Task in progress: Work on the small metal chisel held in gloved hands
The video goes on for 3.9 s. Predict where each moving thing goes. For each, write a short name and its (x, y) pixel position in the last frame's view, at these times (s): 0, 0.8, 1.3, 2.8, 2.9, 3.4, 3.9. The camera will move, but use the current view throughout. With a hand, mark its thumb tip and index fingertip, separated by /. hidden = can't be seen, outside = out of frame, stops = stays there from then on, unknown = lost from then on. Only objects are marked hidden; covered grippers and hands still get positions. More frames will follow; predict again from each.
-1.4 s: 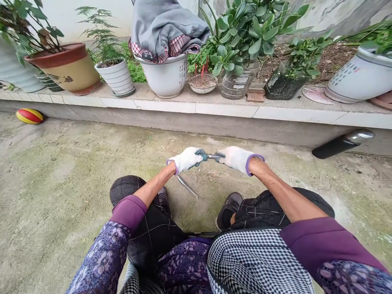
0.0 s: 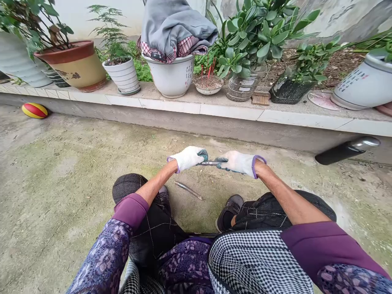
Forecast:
metal chisel with shiny wrapped band: (216, 163) (222, 148) (215, 163) (218, 153) (221, 149) (227, 136) (216, 166)
thin metal rod with silvery wrapped end: (189, 190) (187, 195) (188, 194) (189, 195) (190, 195) (200, 197) (202, 197)
right hand: (219, 166)/(218, 168) (225, 157)/(220, 154) (220, 166)/(219, 168) (219, 160)/(217, 158) (220, 155)/(218, 152) (226, 142)/(223, 140) (222, 169)/(221, 170)

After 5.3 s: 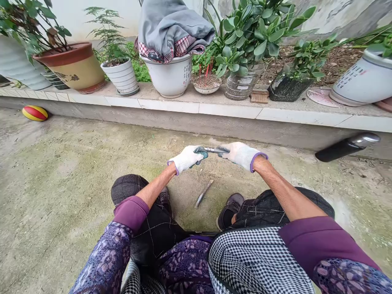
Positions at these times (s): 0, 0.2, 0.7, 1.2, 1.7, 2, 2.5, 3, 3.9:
metal chisel with shiny wrapped band: (217, 150) (217, 141) (215, 155) (215, 154) (217, 137) (220, 137) (215, 144) (211, 146) (210, 143)
left hand: (205, 157)/(206, 158) (208, 154)/(209, 155) (202, 155)/(206, 156) (204, 157)/(204, 159) (206, 151)/(207, 151) (206, 153)/(207, 153) (202, 155)/(208, 154) (210, 146)/(209, 149) (209, 144)/(205, 147)
right hand: (221, 157)/(218, 155) (221, 146)/(219, 141) (219, 161)/(212, 157) unknown

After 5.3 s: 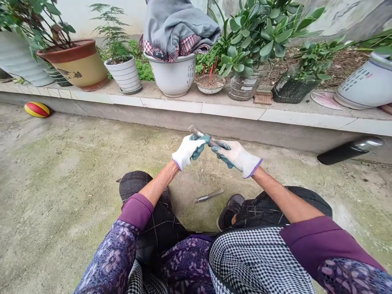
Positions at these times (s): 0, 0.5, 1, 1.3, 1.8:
left hand: (212, 138)/(204, 143) (215, 143)/(210, 147) (213, 149)/(211, 149) stops

